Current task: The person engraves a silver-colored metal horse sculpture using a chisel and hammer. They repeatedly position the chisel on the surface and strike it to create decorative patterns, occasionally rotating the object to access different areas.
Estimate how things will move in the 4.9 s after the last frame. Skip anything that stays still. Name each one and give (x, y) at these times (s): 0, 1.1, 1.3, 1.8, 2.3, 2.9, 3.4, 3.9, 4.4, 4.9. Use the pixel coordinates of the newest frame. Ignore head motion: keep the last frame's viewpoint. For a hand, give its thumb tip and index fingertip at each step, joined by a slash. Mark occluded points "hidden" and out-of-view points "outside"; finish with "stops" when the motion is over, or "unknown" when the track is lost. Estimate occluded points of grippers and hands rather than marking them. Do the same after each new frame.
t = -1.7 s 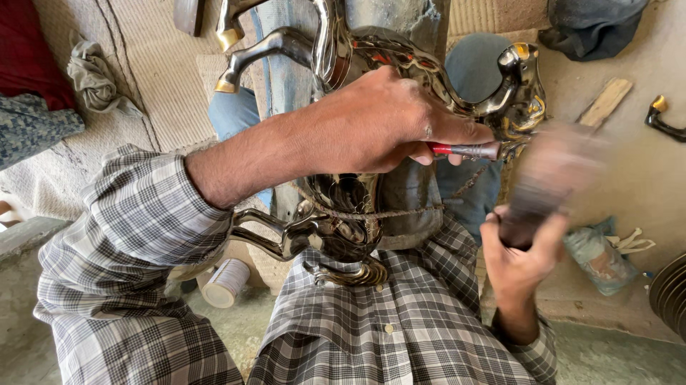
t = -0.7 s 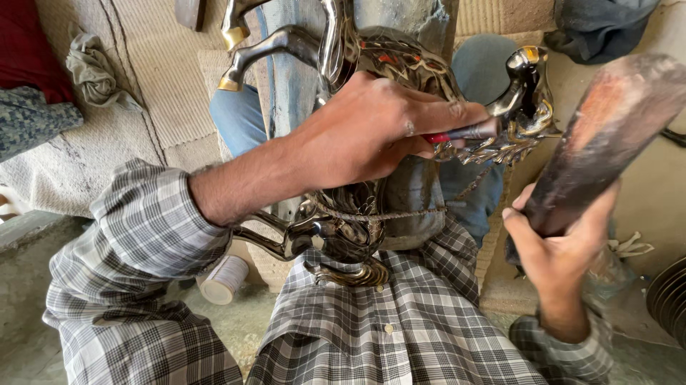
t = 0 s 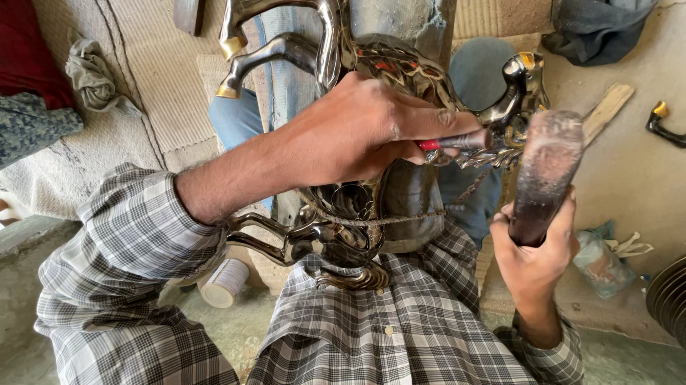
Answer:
red-banded metal chisel: (448, 142) (384, 115) (364, 112) (403, 120) (445, 150) (440, 193) (373, 110) (405, 124) (405, 118) (390, 112)
dark wooden mallet: (544, 180) (501, 97) (491, 67) (558, 76) (542, 171) (505, 219) (537, 106) (514, 113) (523, 129) (549, 88)
left hand: (421, 157)/(475, 124) (381, 123)/(392, 78) (372, 131)/(366, 86) (400, 136)/(408, 92) (416, 153)/(471, 127) (427, 183)/(474, 187) (379, 133)/(371, 81) (398, 142)/(417, 92) (387, 139)/(416, 82) (384, 131)/(398, 78)
right hand: (503, 214)/(562, 184) (557, 148)/(569, 86) (562, 124)/(534, 72) (555, 138)/(602, 55) (518, 213)/(579, 184) (489, 224)/(545, 221) (563, 169)/(599, 136) (547, 169)/(581, 84) (535, 178)/(574, 131) (541, 155)/(567, 66)

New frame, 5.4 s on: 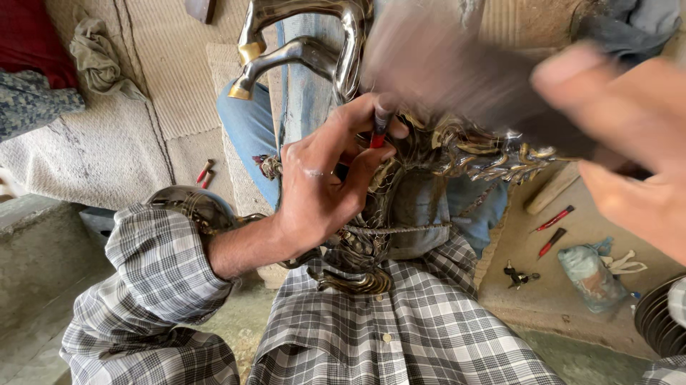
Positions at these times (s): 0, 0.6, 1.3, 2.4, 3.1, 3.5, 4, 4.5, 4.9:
red-banded metal chisel: (379, 128) (427, 136) (458, 187) (455, 218) (394, 134) (419, 148) (446, 162) (458, 201) (454, 224)
dark wooden mallet: (498, 94) (593, 111) (536, 220) (511, 243) (584, 144) (526, 138) (572, 172) (512, 216) (511, 233)
left hand: (382, 146)/(381, 102) (406, 150)/(438, 111) (432, 194)/(494, 176) (429, 221)/(486, 225) (400, 152)/(391, 103) (410, 162)/(432, 117) (424, 174)/(470, 140) (431, 210)/(488, 196) (435, 218)/(494, 219)
right hand: (581, 146)/(561, 99) (587, 176)/(612, 147) (501, 237)/(571, 220) (490, 247)/(564, 267) (571, 198)/(623, 168) (580, 194)/(611, 120) (531, 220)/(577, 171) (488, 243)/(569, 234) (481, 248)/(557, 245)

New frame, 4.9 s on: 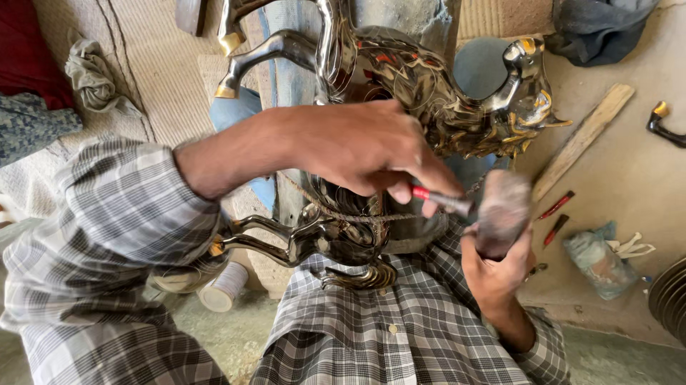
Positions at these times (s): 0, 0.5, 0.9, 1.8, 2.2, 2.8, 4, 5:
red-banded metal chisel: (437, 199) (139, 160) (127, 177) (240, 191) (262, 199) (429, 208) (361, 171) (373, 189)
dark wooden mallet: (502, 216) (414, 368) outside (528, 234) (610, 206) (587, 246) (543, 177) (502, 166)
silver metal horse sculpture: (367, 134) (360, 147) (351, 149) (376, 162) (371, 152) stops
left hand: (420, 195)/(475, 190) (142, 164)/(148, 144) (135, 185)/(133, 167) (235, 199)/(241, 187) (267, 196)/(269, 187) (406, 202)/(460, 200) (376, 184)/(357, 149) (380, 189)/(377, 161)
right hand: (474, 234)/(546, 222) outside outside (476, 257)/(487, 249) (519, 222)/(573, 202) (496, 248)/(530, 238) (522, 221)/(584, 187) (585, 210)/(568, 155)

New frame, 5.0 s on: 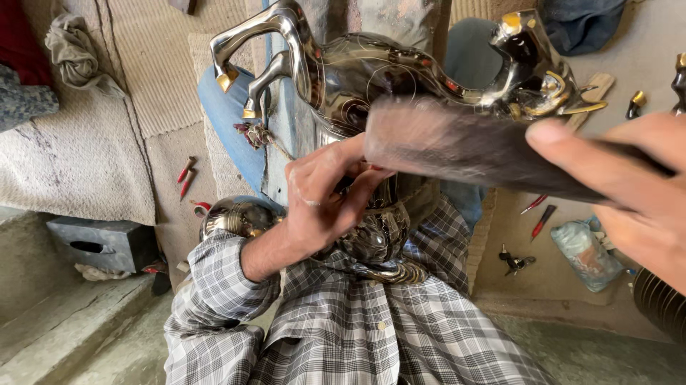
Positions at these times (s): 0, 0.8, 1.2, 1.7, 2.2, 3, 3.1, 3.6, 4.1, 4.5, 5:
red-banded metal chisel: (375, 168) (436, 201) (448, 197) (449, 193) (449, 167) (365, 164) (360, 163) (391, 164) (419, 162) (456, 176) (450, 202)
dark wooden mallet: (498, 150) (496, 211) (574, 250) (504, 209) (570, 160) (502, 143) (506, 136) (502, 150) (507, 162) (526, 190) (571, 240)
left hand: (381, 169)/(381, 138) (410, 183)/(457, 172) (416, 192)/(449, 187) (411, 181)/(473, 178) (383, 166)/(449, 147) (379, 166)/(365, 146) (379, 172)/(362, 153) (396, 169)/(396, 144) (411, 165)/(444, 136) (429, 175)/(472, 161) (411, 199)/(457, 193)
right hand: (577, 193)/(565, 139) (493, 234)/(527, 212) (498, 240)/(586, 240) (494, 228)/(547, 213) (530, 207)/(566, 165) (565, 191)/(558, 136) (568, 186)/(563, 129) (569, 199)/(564, 134) (549, 203)/(573, 144) (505, 224)/(557, 189) (492, 238)/(563, 232)

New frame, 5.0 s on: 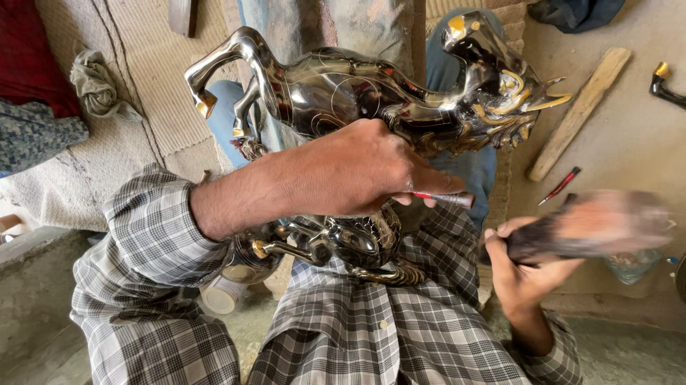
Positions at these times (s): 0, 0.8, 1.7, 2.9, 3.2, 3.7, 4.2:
red-banded metal chisel: (438, 197) (455, 187) (415, 142) (348, 168) (333, 174) (370, 157) (413, 139)
dark wooden mallet: (584, 228) (572, 238) (622, 138) (461, 149) (482, 136) (490, 159) (527, 161)
left hand: (399, 197)/(445, 187) (416, 166)/(453, 163) (389, 151)/(416, 116) (358, 167)/(336, 152) (360, 174)/(328, 159) (377, 165)/(372, 154) (404, 140)/(427, 111)
right hand: (500, 230)/(573, 219) (485, 230)/(571, 227) (545, 187)/(584, 139) (577, 175)/(501, 126) (579, 167)/(525, 124) (570, 192)/(531, 148) (529, 197)/(571, 159)

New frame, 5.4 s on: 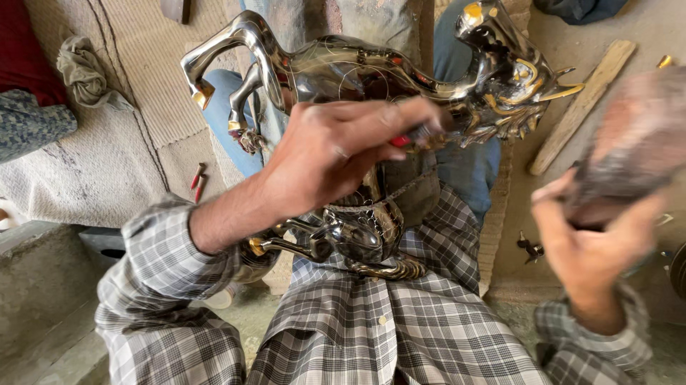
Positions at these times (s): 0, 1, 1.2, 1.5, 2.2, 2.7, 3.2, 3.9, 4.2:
red-banded metal chisel: (414, 136) (368, 145) (355, 147) (345, 146) (322, 144) (306, 142) (434, 144) (438, 157) (424, 138)
dark wooden mallet: (627, 155) (489, 115) (514, 74) (460, 134) (423, 126) (478, 132) (605, 177) (520, 176) (537, 179)
left hand: (403, 143)/(434, 113) (371, 148)/(367, 109) (364, 151)/(361, 129) (354, 167)/(348, 150) (356, 182)/(310, 163) (342, 157)/(298, 133) (412, 154)/(449, 118) (404, 160)/(467, 136) (400, 142)/(439, 117)
right hand: (553, 189)/(607, 176) (574, 152)/(554, 89) (589, 124)/(559, 62) (556, 148)/(511, 111) (575, 145)/(473, 118) (598, 178)/(553, 124) (508, 223)/(609, 180) (512, 212)/(551, 188) (517, 215)/(577, 187)

